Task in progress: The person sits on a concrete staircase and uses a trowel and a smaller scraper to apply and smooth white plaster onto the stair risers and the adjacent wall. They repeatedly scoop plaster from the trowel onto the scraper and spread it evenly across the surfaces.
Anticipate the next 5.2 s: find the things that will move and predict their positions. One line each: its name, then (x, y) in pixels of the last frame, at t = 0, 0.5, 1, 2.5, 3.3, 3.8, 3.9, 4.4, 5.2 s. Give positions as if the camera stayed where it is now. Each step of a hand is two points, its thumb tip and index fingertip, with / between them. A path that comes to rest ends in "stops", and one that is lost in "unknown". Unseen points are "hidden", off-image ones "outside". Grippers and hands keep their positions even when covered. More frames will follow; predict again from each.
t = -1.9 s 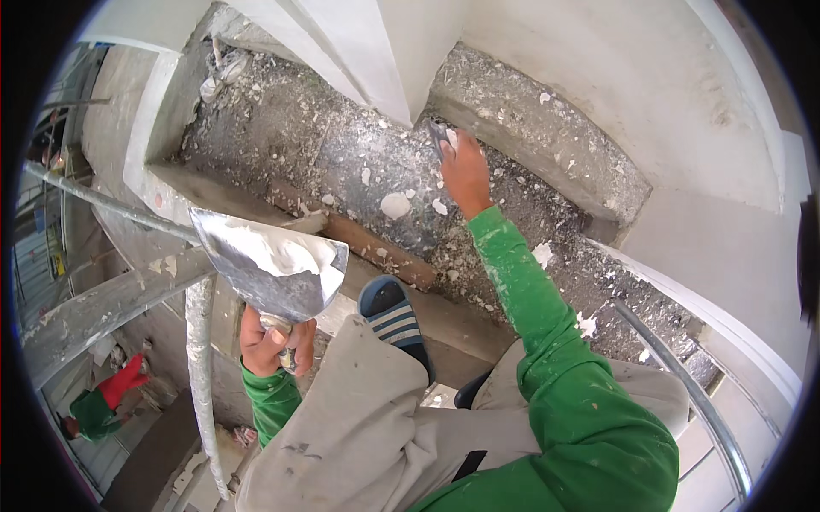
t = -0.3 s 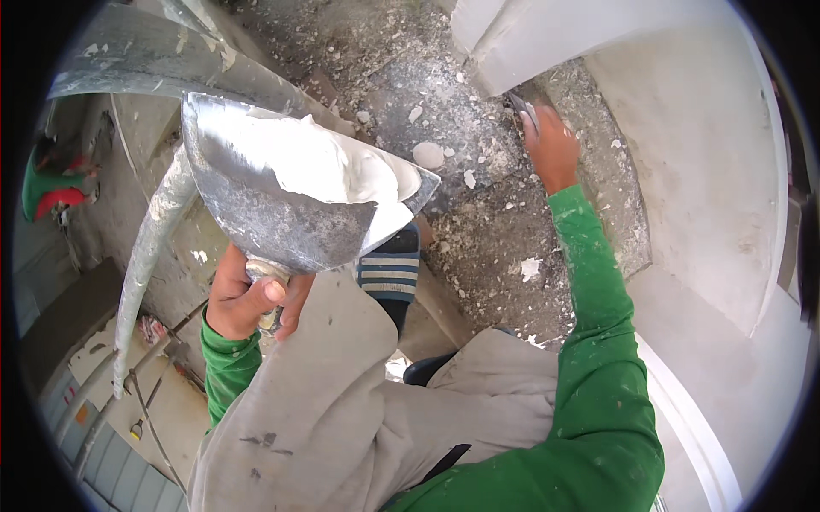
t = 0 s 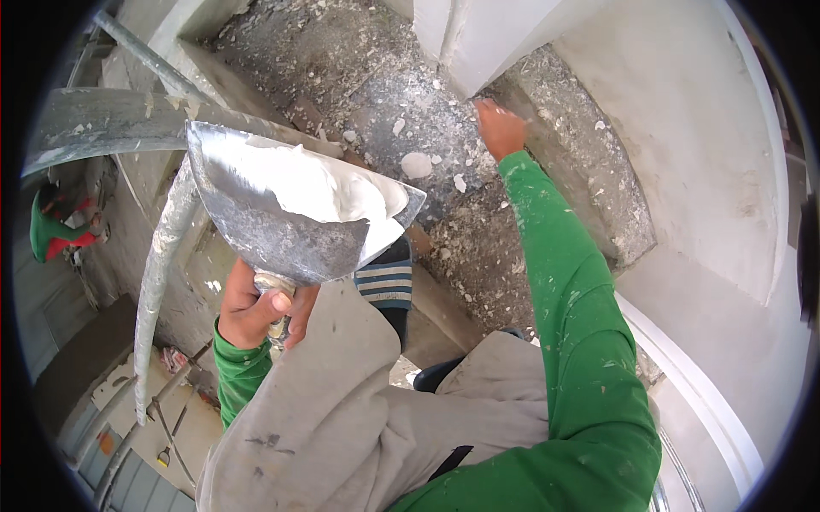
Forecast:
wide metal putty knife with handle: (295, 224) (315, 197) (341, 170) (231, 166) (344, 125) (483, 282) (453, 178) (182, 93) (200, 146)
small rectangular scraper with wooden grip: (479, 105) (512, 131) (531, 161) (504, 79) hidden (589, 170) (652, 168) (527, 130) (482, 109)
left hand: (281, 296)/(295, 239) (334, 262)/(330, 230) (378, 256)/(373, 215) (279, 245)/(269, 223) (356, 240)/(361, 175) (388, 359)/(476, 273) (410, 309)/(442, 230) (276, 215)/(252, 128) (238, 225)/(231, 198)
right hand: (477, 111)/(478, 104) (516, 140)/(515, 127) (518, 201)/(516, 202) (512, 69)/(503, 67) unknown

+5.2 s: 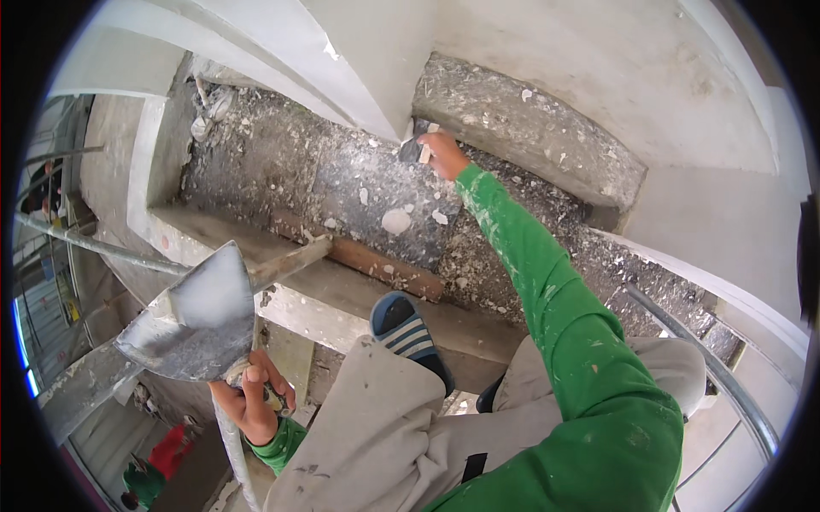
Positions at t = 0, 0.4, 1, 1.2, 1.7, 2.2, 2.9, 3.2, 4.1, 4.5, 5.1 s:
wide metal putty knife with handle: (202, 330) (216, 323) (250, 283) (243, 295) (243, 364) (233, 346) (235, 349) (250, 331) (242, 368) (266, 310) (238, 284)
small rectangular scraper with wooden grip: (418, 145) (404, 112) hidden hidden (403, 192) (431, 143) (408, 133) (411, 100) (409, 137) (378, 55) hidden
left hand: (250, 367)/(239, 351) (265, 358)/(242, 324) (300, 335)/(283, 288) (278, 357)/(273, 302) (258, 406)/(253, 347) (255, 398)/(238, 344) (257, 397)/(247, 349) (272, 382)/(259, 328) (270, 409)/(253, 361) (284, 377)/(280, 319) (256, 362)/(278, 286)
right hand: (421, 152)/(421, 137) (409, 106)/(407, 98) unknown

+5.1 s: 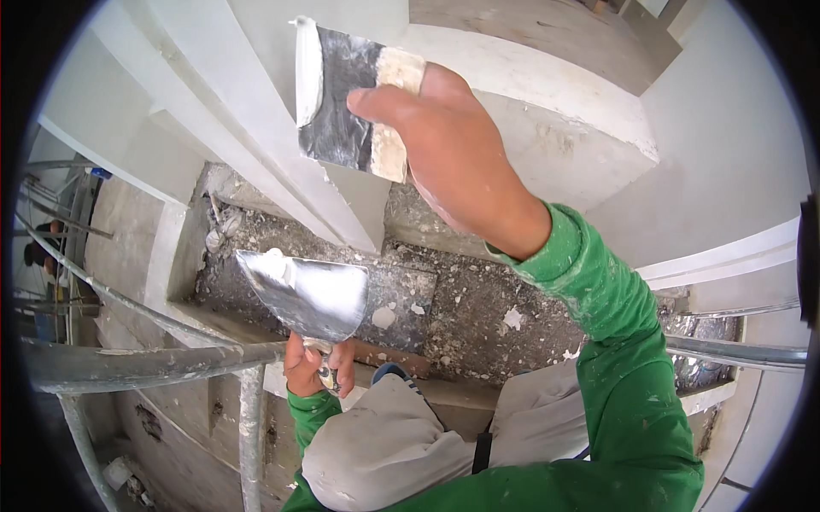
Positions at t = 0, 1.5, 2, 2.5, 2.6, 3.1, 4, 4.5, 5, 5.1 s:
wide metal putty knife with handle: (310, 302) (267, 409) (317, 372) (351, 321) (359, 317) (377, 308) (427, 307) (469, 343) (386, 382) (382, 385)
small rectangular scraper with wooden grip: (355, 102) (393, 228) (372, 149) (378, 138) (403, 259) (439, 275) (486, 257) (445, 275) (404, 253) (406, 252)
left hand: (316, 346)/(331, 308) (297, 421)/(294, 398) (323, 394)/(330, 362) (337, 362)/(360, 323) (341, 354)/(368, 321) (371, 323)/(374, 294) (407, 347)/(427, 331) (445, 372)/(446, 364) (384, 410)/(380, 410) (379, 412)/(377, 412)
right hand: (372, 110)/(351, 92) (396, 212)/(395, 210) (376, 128)/(375, 136) (388, 173)/(362, 137) (406, 280)/(370, 239) (452, 271)/(439, 258) (490, 264)/(480, 235) (448, 256)/(448, 263) (405, 249)/(404, 248) (404, 253)/(403, 248)

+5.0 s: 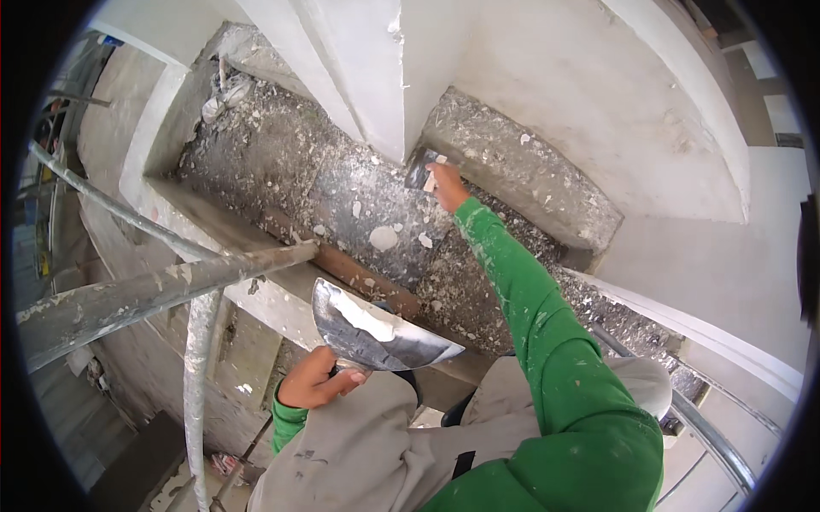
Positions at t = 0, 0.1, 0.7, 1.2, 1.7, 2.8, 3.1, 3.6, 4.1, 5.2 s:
wide metal putty knife with handle: (369, 338) (364, 342) (358, 338) (397, 316) (307, 283) (264, 356) (285, 334) (319, 315) (264, 352) (237, 351)
small rectangular scraper with wooden grip: (425, 170) (428, 169) (422, 133) outside (391, 336) (431, 119) (459, 56) hidden (449, 168) (450, 101)
left hand: (359, 376)/(353, 372) (353, 378)/(349, 375) (356, 370)/(358, 364) (380, 356)/(389, 337) (312, 358)/(337, 344) (273, 391)/(276, 349) (285, 380)/(296, 335) (313, 366)/(330, 313) (271, 388)/(282, 343) (250, 389)/(246, 342)
right hand: (429, 166)/(427, 164) (425, 170)/(426, 163) (448, 123)/(445, 123) unknown

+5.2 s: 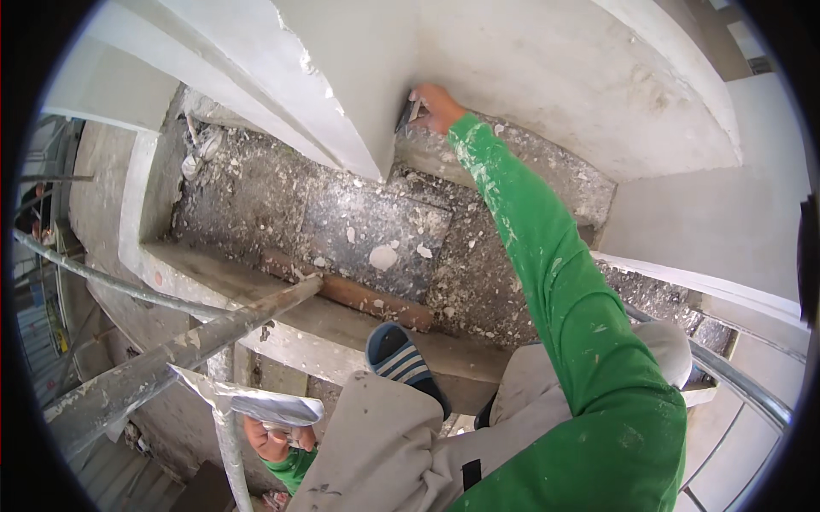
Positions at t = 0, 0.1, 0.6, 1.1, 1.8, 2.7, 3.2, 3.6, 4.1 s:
wide metal putty knife with handle: (256, 403) (261, 405) (282, 378) (282, 374) (394, 339) (326, 342) (298, 369) (288, 371) (284, 369)
small rectangular scraper with wooden grip: (409, 111) (405, 104) outside (445, 70) (486, 338) outside outside (358, 77) (376, 153)
left hand: (275, 436)/(263, 394) (278, 436)/(266, 392) (288, 417)/(283, 370) (300, 409)/(321, 376) (372, 322)/(386, 318) (331, 400)/(345, 355) (311, 421)/(315, 379) (301, 421)/(305, 381) (295, 419)/(302, 381)
right hand: (411, 94)/(411, 90) (407, 80)/(406, 80) outside (470, 172)/(421, 22) (485, 308)/(461, 301) outside unknown

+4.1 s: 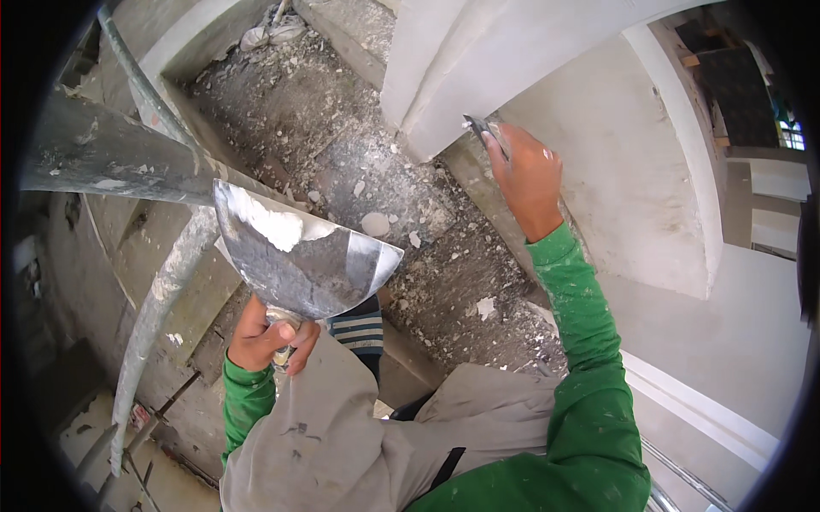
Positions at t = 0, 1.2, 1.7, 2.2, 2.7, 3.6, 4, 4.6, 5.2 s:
wide metal putty knife with handle: (300, 265) (342, 284) (380, 234) (536, 305) (609, 353) (620, 329) (592, 267) (615, 331) (604, 364)
small rectangular scraper with wooden grip: (487, 134) (456, 202) (529, 247) (610, 355) (666, 420) (617, 342) (652, 358) (616, 346) (640, 394)
left hand: (286, 327)/(306, 288) (325, 329)/(346, 301) (380, 288)/(390, 266) (516, 287)/(570, 293) (599, 362)/(573, 378) (582, 311)/(632, 315) (563, 298)/(576, 297) (584, 322)/(619, 318) (583, 360)/(582, 366)
right hand: (495, 135)/(502, 132) (446, 195)/(452, 191) (538, 263)/(529, 246) (628, 343)/(619, 334) (647, 438)/(673, 426) (604, 348)/(619, 320) (644, 392)/(656, 375) (616, 357)/(618, 337) (596, 387)/(621, 362)

